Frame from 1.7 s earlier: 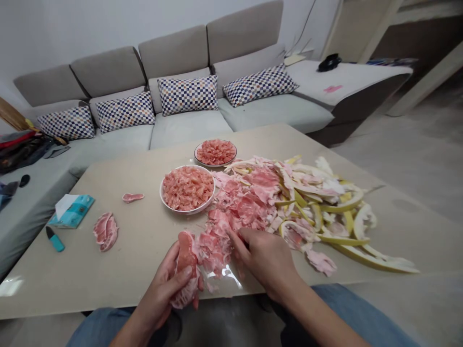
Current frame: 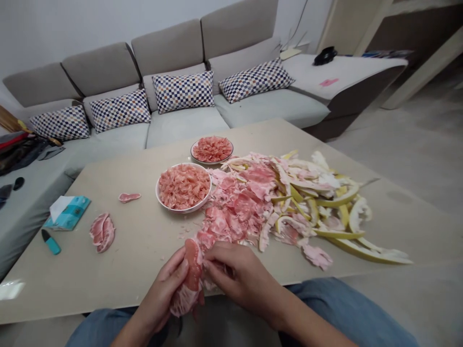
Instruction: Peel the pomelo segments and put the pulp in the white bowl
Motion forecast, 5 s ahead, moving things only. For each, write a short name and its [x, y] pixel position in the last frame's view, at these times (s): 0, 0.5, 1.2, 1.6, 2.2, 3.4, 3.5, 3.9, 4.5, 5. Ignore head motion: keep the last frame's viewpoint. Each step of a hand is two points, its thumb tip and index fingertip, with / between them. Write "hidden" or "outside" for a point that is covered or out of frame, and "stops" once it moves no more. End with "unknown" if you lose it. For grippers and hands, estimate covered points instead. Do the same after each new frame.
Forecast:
pink pomelo segment: [190, 277] [188, 273] [183, 263] [191, 266] [193, 272] [193, 266] [191, 266] [192, 262] [189, 272] [187, 267]
left hand: [190, 260]/[196, 241] [185, 256]/[196, 241] [193, 267]/[188, 249] [186, 254]/[184, 238] [188, 258]/[187, 239] [195, 268]/[196, 244] [194, 265]/[194, 245] [191, 254]/[198, 253] [175, 249]/[189, 250] [175, 245]/[183, 246]
right hand: [204, 263]/[203, 273] [223, 235]/[220, 237] [205, 263]/[199, 263] [201, 271]/[195, 277] [203, 271]/[203, 277] [197, 263]/[199, 267] [195, 263]/[194, 269] [191, 275]/[196, 267] [201, 253]/[211, 276] [193, 253]/[193, 251]

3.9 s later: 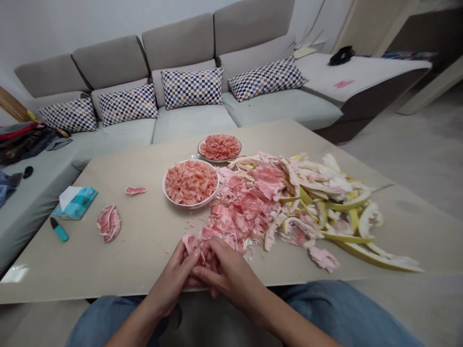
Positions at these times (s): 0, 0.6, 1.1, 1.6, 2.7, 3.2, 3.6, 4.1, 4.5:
pink pomelo segment: [200, 255] [197, 265] [195, 261] [196, 260] [202, 257] [194, 249] [196, 253] [207, 245] [212, 242]
left hand: [199, 248]/[205, 247] [183, 242]/[196, 244] [183, 238]/[191, 240] [187, 240]/[197, 247] [186, 236]/[193, 244] [183, 234]/[190, 236] [184, 238]/[187, 239] [177, 234]/[182, 239] [167, 231]/[171, 232]
right hand: [197, 268]/[203, 261] [209, 248]/[218, 270] [201, 247]/[200, 245] [206, 244]/[208, 259] [207, 235]/[211, 249] [189, 266]/[191, 238] [196, 256]/[192, 243] [203, 238]/[200, 233] [211, 227]/[210, 240]

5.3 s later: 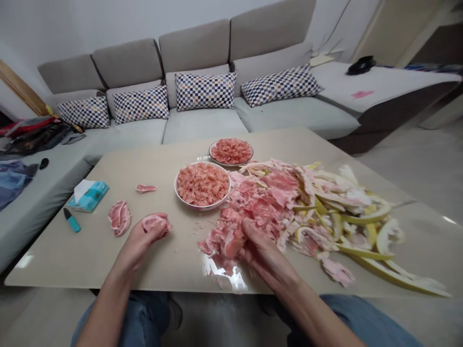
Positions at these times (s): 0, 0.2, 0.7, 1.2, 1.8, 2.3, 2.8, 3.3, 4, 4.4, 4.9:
pink pomelo segment: [231, 239] [227, 246] [227, 255] [228, 255] [230, 255] [215, 245] [218, 251] [214, 245] [215, 251] [217, 250] [199, 231]
left hand: [166, 222]/[167, 216] [164, 221]/[158, 212] [161, 226]/[154, 211] [186, 176]/[183, 174] [225, 228]/[220, 209] [225, 254]/[221, 237] [226, 260]/[224, 250] [221, 252]/[216, 239] [226, 259]/[223, 249] [225, 258]/[222, 250] [202, 228]/[202, 219]
right hand: [242, 220]/[239, 229] [235, 226]/[231, 241] [231, 233]/[229, 253] [232, 230]/[231, 248] [232, 236]/[223, 232] [228, 242]/[219, 234] [226, 248]/[221, 247] [239, 234]/[233, 220] [227, 250]/[222, 246] [233, 235]/[228, 242] [221, 183]/[217, 180]

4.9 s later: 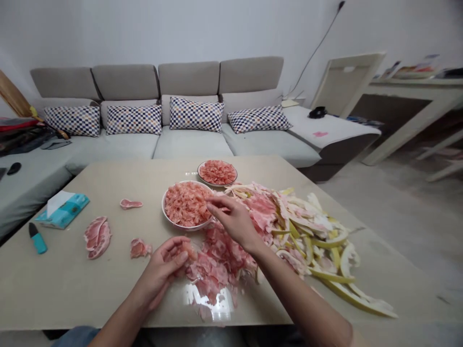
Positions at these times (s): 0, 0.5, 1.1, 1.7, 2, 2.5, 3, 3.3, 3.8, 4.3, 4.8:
pink pomelo segment: [185, 254] [178, 250] [184, 256] [194, 264] [195, 268] [192, 265] [193, 272] [189, 279] [184, 262] [178, 249] [181, 257]
left hand: [188, 252]/[189, 241] [179, 245]/[183, 235] [192, 260]/[191, 245] [197, 271]/[201, 257] [195, 272]/[199, 260] [197, 269]/[201, 260] [198, 279]/[202, 268] [193, 289]/[200, 277] [185, 260]/[189, 252] [179, 247]/[185, 241] [180, 261]/[187, 244]
right hand: [209, 205]/[205, 202] [202, 189]/[195, 188] [194, 255]/[190, 250] [203, 250]/[198, 254] [205, 252]/[202, 260] [200, 258]/[194, 252] [201, 264]/[199, 265] [211, 251]/[209, 255] [207, 213]/[204, 209] [204, 204]/[197, 200] [191, 256]/[183, 243]

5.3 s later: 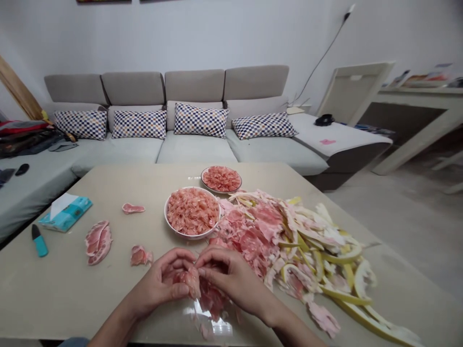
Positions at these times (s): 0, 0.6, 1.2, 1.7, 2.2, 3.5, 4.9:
pink pomelo segment: [188, 280] [184, 273] [176, 254] [185, 270] [184, 272] [174, 270] [181, 277]
left hand: [190, 290]/[194, 261] [185, 276]/[187, 263] [180, 254]/[182, 241] [192, 270]/[192, 259] [197, 276]/[199, 260] [183, 262]/[185, 261] [189, 276]/[194, 273]
right hand: [200, 270]/[194, 271] [210, 267]/[205, 273] [201, 217]/[195, 214] [199, 273]/[191, 259] [203, 274]/[191, 259] [206, 259]/[199, 256] [198, 271]/[195, 274]

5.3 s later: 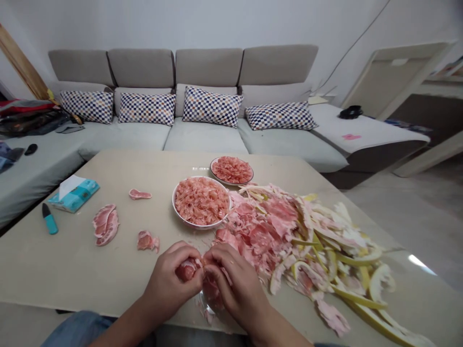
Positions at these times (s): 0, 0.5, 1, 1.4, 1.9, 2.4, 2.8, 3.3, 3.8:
pink pomelo segment: [190, 268] [183, 264] [182, 255] [180, 254] [193, 267] [198, 274] [197, 278] [196, 273] [195, 278]
left hand: [198, 268]/[203, 266] [196, 269]/[200, 269] [199, 257]/[197, 253] [196, 257]/[196, 251] [207, 268]/[206, 262] [208, 275]/[215, 271] [204, 278]/[212, 281] [206, 269]/[208, 277] [206, 279]/[212, 284]
right hand: [212, 264]/[206, 265] [230, 243]/[225, 243] [206, 191]/[200, 189] [202, 176]/[197, 177] [212, 276]/[206, 264] [217, 276]/[212, 266] [214, 278]/[209, 267] [216, 278]/[212, 265] [211, 281]/[207, 263]

